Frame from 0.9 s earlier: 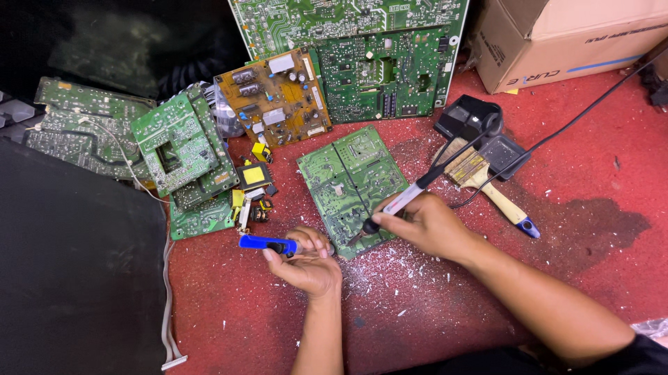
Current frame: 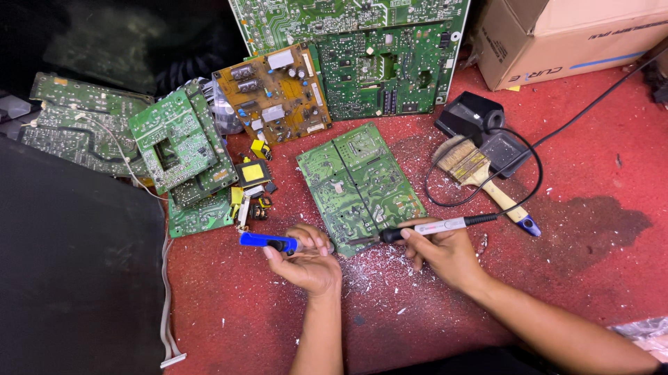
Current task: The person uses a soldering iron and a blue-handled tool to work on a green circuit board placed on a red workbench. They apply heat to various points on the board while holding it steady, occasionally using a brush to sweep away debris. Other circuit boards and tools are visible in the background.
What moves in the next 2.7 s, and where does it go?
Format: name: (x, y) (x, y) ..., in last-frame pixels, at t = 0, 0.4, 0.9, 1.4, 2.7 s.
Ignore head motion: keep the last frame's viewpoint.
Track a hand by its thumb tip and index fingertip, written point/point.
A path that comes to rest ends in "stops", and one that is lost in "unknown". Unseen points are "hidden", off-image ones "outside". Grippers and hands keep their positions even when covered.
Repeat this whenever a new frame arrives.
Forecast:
soldering iron with grey handle: (423, 229) (418, 226) (414, 212) (418, 215) (409, 209)
right hand: (403, 238)/(399, 228) (397, 239)/(393, 226) (400, 221)/(396, 223) (400, 220)/(400, 231) (396, 222)/(386, 216)

